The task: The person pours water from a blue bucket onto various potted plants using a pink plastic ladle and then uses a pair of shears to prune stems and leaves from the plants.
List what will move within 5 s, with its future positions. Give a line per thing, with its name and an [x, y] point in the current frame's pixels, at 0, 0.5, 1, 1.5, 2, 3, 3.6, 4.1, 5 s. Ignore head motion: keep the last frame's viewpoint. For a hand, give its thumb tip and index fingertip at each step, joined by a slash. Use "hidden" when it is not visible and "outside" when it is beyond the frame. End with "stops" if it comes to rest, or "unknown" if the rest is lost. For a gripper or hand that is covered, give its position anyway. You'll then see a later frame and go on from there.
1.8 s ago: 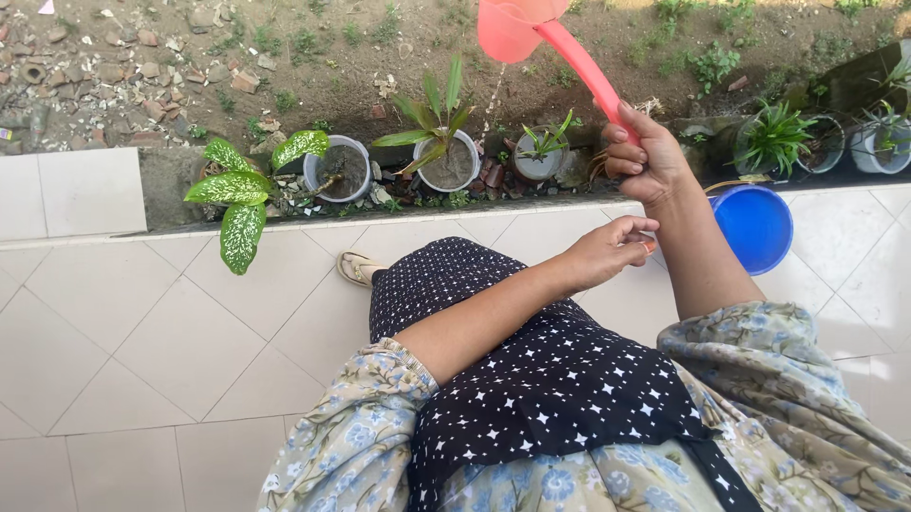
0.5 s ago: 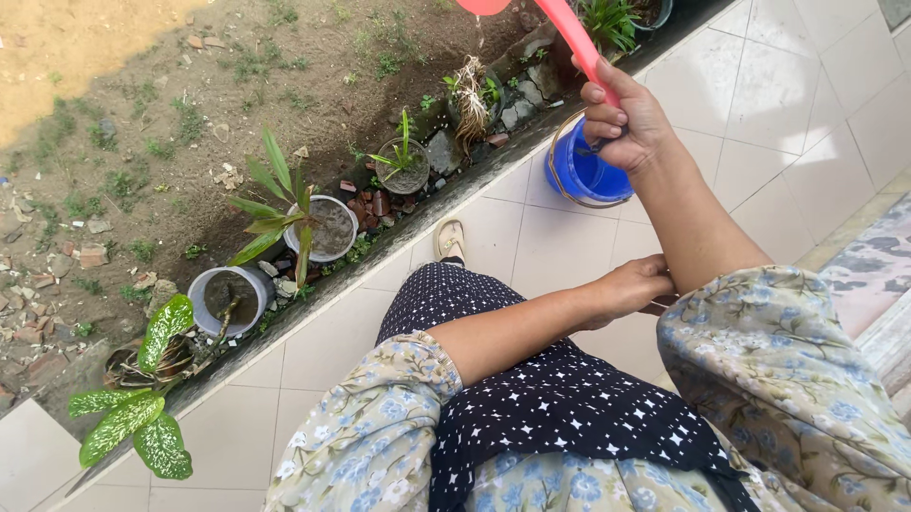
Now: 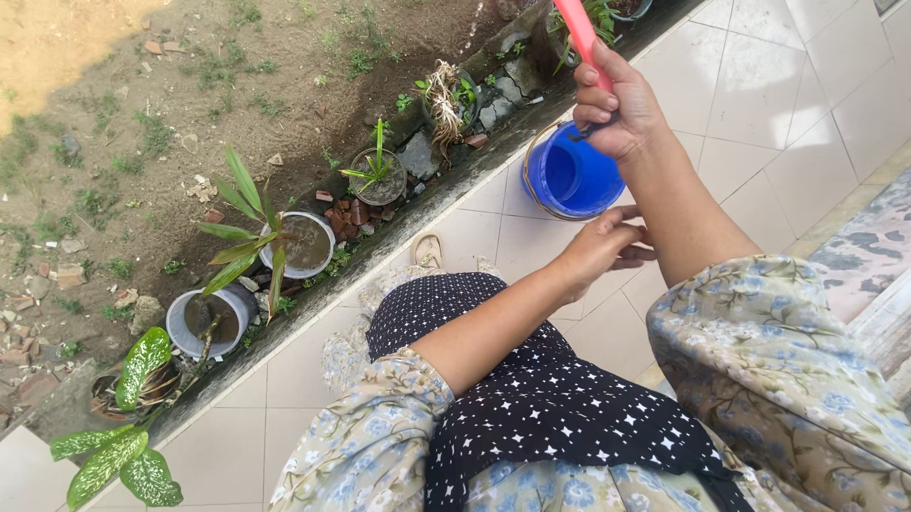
pink plastic ladle: [569, 7] outside outside outside outside outside outside outside [571, 153]
left hand: [635, 230]/[647, 214] [605, 104]/[603, 90] [730, 84]/[718, 67] [733, 63]/[722, 51] outside outside outside outside [653, 150]/[642, 151]
right hand: [603, 42]/[579, 43] [664, 44]/[631, 49] [747, 31]/[701, 55] [858, 74]/[821, 61] outside outside outside outside [609, 113]/[590, 120]

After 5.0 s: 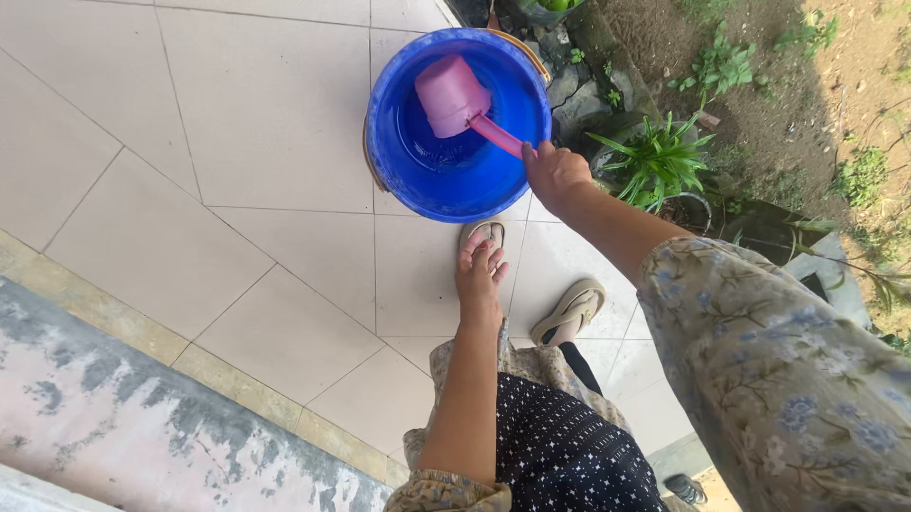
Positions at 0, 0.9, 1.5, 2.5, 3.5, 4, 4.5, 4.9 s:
pink plastic ladle: [474, 118] [490, 170] [874, 398] outside outside outside outside outside
left hand: [483, 245]/[480, 235] [490, 266]/[485, 249] [773, 444]/[770, 418] outside outside outside outside outside
right hand: [541, 173]/[530, 144] [566, 238]/[544, 228] outside/[846, 504] outside outside outside outside outside

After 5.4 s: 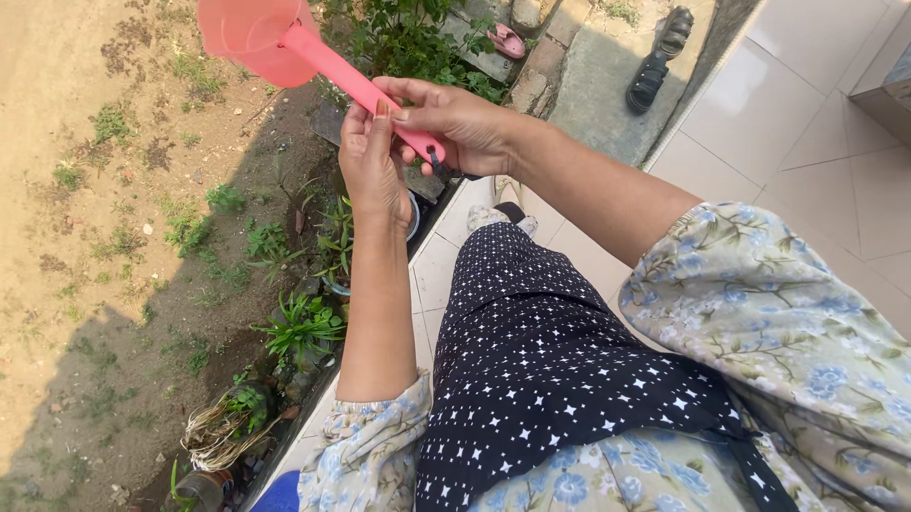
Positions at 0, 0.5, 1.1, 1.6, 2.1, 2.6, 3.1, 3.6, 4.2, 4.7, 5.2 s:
pink plastic ladle: [295, 38] outside outside outside outside outside outside outside outside outside outside
left hand: [384, 110]/[382, 93] outside outside outside outside outside outside outside outside outside outside
right hand: [393, 108]/[373, 82] outside outside outside outside outside outside outside outside outside outside

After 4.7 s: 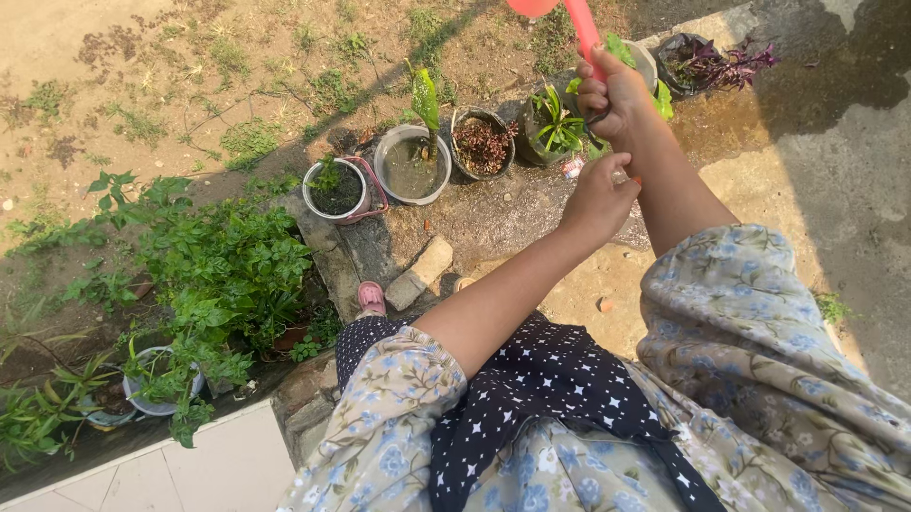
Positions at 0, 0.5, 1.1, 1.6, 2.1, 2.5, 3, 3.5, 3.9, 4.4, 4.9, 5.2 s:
pink plastic ladle: [575, 6] [552, 9] outside [754, 14] outside [414, 97] [281, 115] [195, 166] [102, 277] [28, 348] [37, 366] [17, 411]
left hand: [638, 180]/[625, 155] [622, 184]/[608, 164] [794, 138]/[772, 93] [751, 122]/[739, 86] [616, 134]/[598, 108] [466, 206]/[452, 187] [394, 216]/[377, 196] [336, 239]/[321, 219] [270, 281]/[260, 267] [185, 346]/[166, 334] [123, 436]/[108, 416] [79, 472]/[75, 447]
right hand: [599, 46]/[594, 58] [581, 58]/[575, 64] outside outside/[758, 3] [659, 56]/[646, 56] [502, 159]/[499, 163] [390, 151]/[390, 156] [308, 178]/[307, 183] [206, 261]/[208, 265] [129, 312]/[139, 313] [117, 335]/[125, 339] [70, 389]/[80, 389]

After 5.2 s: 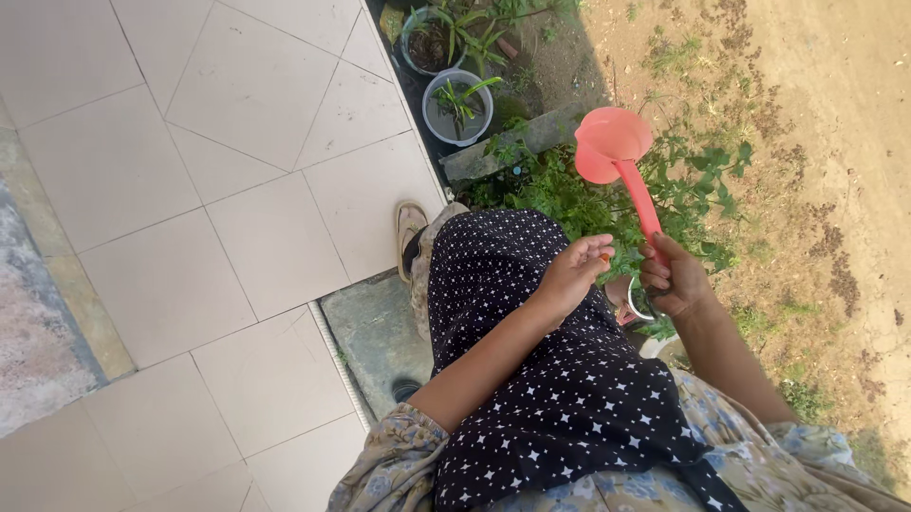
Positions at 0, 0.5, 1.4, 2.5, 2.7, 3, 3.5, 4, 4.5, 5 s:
pink plastic ladle: [625, 165] [549, 34] outside outside outside outside outside outside outside outside
left hand: [603, 265]/[608, 242] [531, 130]/[538, 115] outside outside outside outside outside outside outside outside
right hand: [657, 232]/[648, 232] [576, 101]/[575, 108] outside outside outside outside outside outside outside outside

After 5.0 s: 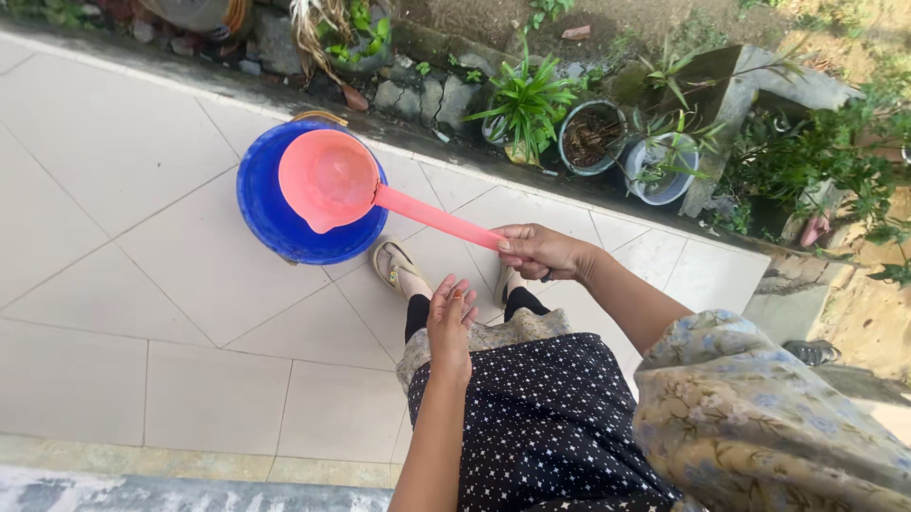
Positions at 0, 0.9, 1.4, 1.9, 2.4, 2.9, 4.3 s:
pink plastic ladle: [374, 193] outside outside outside outside outside outside
left hand: [458, 293]/[454, 277] [888, 415]/[884, 377] outside outside outside [878, 365]/[867, 316] [589, 361]/[571, 284]
right hand: [503, 243]/[483, 243] outside outside outside outside outside [613, 29]/[569, 37]

